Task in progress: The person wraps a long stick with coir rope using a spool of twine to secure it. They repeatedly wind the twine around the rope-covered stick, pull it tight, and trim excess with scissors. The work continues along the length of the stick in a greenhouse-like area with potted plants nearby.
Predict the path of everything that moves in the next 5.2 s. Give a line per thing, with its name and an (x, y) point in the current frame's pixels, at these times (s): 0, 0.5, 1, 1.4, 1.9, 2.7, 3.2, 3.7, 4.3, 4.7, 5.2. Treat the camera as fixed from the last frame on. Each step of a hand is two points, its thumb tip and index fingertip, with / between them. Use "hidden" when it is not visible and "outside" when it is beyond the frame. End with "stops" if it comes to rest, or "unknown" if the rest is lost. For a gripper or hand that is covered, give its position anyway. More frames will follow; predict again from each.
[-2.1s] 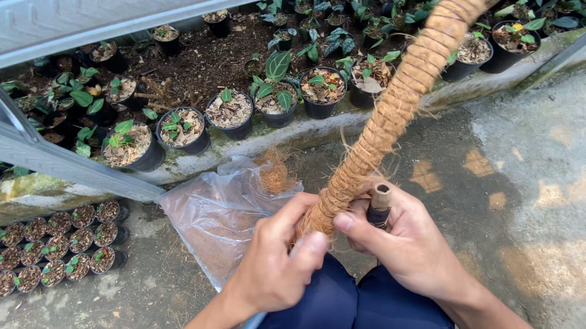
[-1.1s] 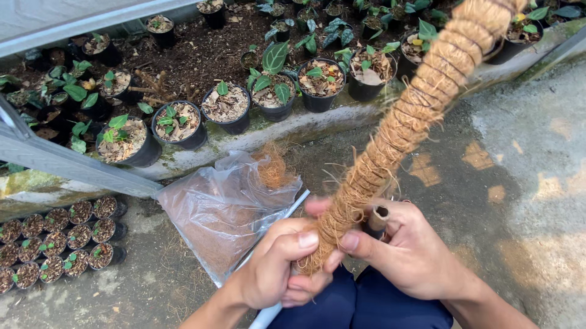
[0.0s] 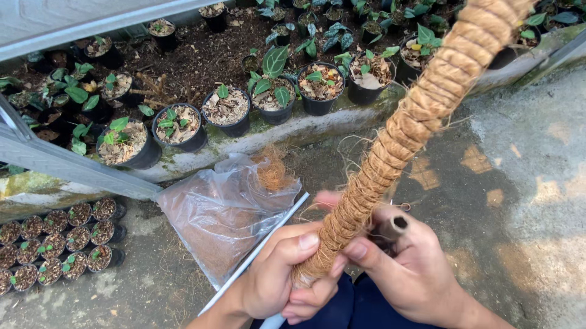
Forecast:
coir-wrapped pole: (380, 169) (364, 148) (378, 153) (382, 154) (380, 148) (386, 155) hidden hidden (357, 63) (344, 96) (331, 104)
spool of black twine: (391, 230) (388, 200) (394, 207) (391, 212) (377, 216) (385, 239) outside hidden (354, 136) (332, 144) (327, 136)
left hand: (314, 232)/(338, 267) (318, 214)/(329, 226) (339, 231)/(329, 201) (350, 230)/(323, 194) (337, 221)/(320, 187) (326, 227)/(335, 231) unknown
right hand: (355, 248)/(339, 210) (359, 213)/(352, 195) (359, 212)/(361, 206) (349, 217)/(358, 207) (353, 223)/(359, 211) (351, 240)/(360, 234) (469, 133)/(432, 47) unknown

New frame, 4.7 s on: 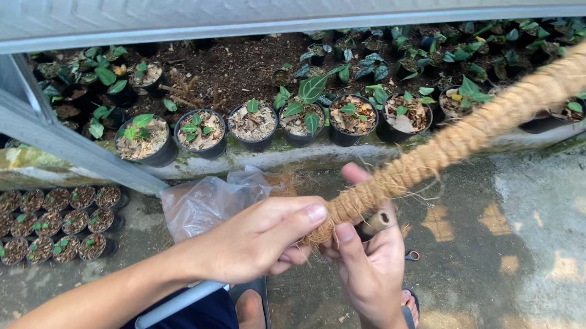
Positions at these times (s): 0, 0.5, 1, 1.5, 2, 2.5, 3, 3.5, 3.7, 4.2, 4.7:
coir-wrapped pole: (398, 175) (381, 181) (382, 173) (409, 227) (400, 191) (409, 211) (408, 202) (379, 168) (382, 163) (393, 186) (392, 168)
spool of black twine: (374, 225) (369, 215) (365, 236) (377, 256) (379, 237) (371, 248) (373, 238) (372, 240) (361, 247) (365, 237) (364, 237)
left hand: (319, 210)/(324, 245) (310, 221)/(313, 206) (307, 209)/(309, 223) (317, 231)/(327, 233) (323, 234)/(321, 233) (315, 239)/(309, 271) (330, 242)/(318, 247) (309, 207)/(309, 211) (309, 202)/(296, 229) (317, 213)/(310, 270) (318, 208)/(311, 226)
right hand: (344, 229)/(353, 182) (349, 214)/(339, 210) (335, 226)/(344, 229) (340, 256)/(344, 219) (361, 238)/(356, 229) (345, 251)/(349, 199) (345, 236)/(344, 215) (348, 236)/(344, 235) (335, 236)/(342, 249) (334, 227)/(326, 198) (346, 231)/(342, 236)

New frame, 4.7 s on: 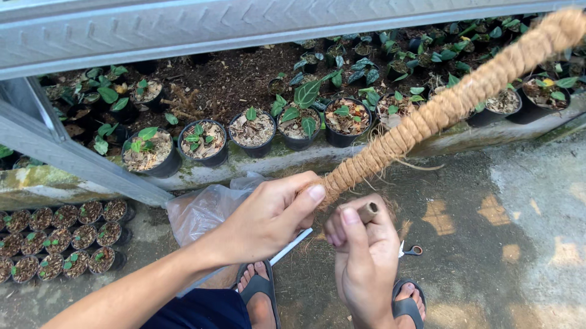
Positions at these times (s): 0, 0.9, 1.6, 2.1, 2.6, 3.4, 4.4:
coir-wrapped pole: (385, 150) (398, 167) (397, 168) (400, 169) (382, 149) (384, 157) (386, 167)
left hand: (321, 189)/(316, 209) (328, 210)/(333, 212) (319, 208)/(321, 242) (337, 209)/(329, 217) (326, 190)/(315, 214) (334, 194)/(337, 219) (323, 191)/(319, 236)
right hand: (347, 210)/(344, 216) (346, 207)/(346, 200) (343, 224)/(351, 183) (348, 207)/(345, 190) (347, 209)/(357, 210) (362, 196)/(347, 195) (347, 205)/(345, 182)

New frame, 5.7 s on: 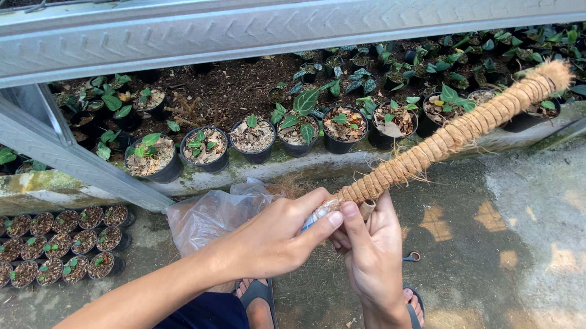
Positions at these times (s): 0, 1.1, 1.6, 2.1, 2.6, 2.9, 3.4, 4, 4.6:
coir-wrapped pole: (398, 169) (411, 193) (404, 196) (384, 170) (404, 181) (376, 157) (387, 183) (386, 175) (383, 173)
spool of black twine: (364, 212) (378, 244) (374, 244) (384, 243) (380, 236) (377, 231) (373, 238) (364, 221) (377, 236)
left hand: (336, 219)/(320, 223) (328, 229)/(323, 258) (335, 229)/(334, 230) (320, 208)/(325, 240) (335, 213)/(333, 235) (319, 194)/(318, 226) (320, 209)/(316, 249) (329, 212)/(341, 195) (331, 215)/(336, 195)
right hand: (350, 206)/(353, 183) (359, 239)/(363, 198) (356, 228)/(355, 206) (361, 233)/(383, 225) (359, 222)/(366, 197) (362, 218)/(349, 209) (346, 228)/(342, 196) (343, 214)/(341, 206) (354, 224)/(361, 235)

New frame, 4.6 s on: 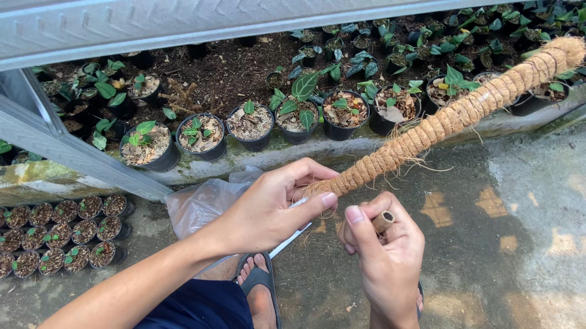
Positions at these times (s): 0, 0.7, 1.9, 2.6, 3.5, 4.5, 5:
coir-wrapped pole: (385, 159) (397, 204) (318, 220) (337, 149) (323, 127) (377, 265) (376, 260)
spool of black twine: (378, 224) hidden (362, 227) (337, 206) (336, 215) (347, 226) (361, 222)
left hand: (330, 203)/(335, 182) (327, 230)/(341, 211) (297, 231)/(318, 174) (307, 174)/(303, 103) (299, 162)/(263, 77) (326, 266)/(358, 187) (319, 261)/(352, 180)
right hand: (354, 212)/(361, 223) (353, 232)/(353, 227) (346, 233)/(346, 214) (325, 213)/(338, 197) (335, 224)/(332, 205) (351, 231)/(340, 219) (371, 230)/(366, 198)

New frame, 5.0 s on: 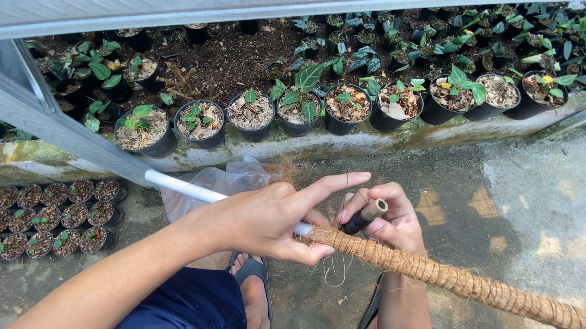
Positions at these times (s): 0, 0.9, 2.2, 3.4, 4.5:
coir-wrapped pole: (380, 255) (373, 236) (319, 94) (335, 119) (336, 118)
spool of black twine: (364, 217) (381, 202) (360, 260) (361, 240) (383, 314)
left hand: (322, 254)/(359, 173) (324, 243)/(356, 162) (291, 130)/(257, 102) (303, 153)/(304, 119) (281, 143)/(295, 114)
right hand: (375, 225)/(371, 193) (389, 212)/(381, 189) (319, 240)/(316, 260) (342, 207)/(343, 224) (339, 266)/(356, 300)

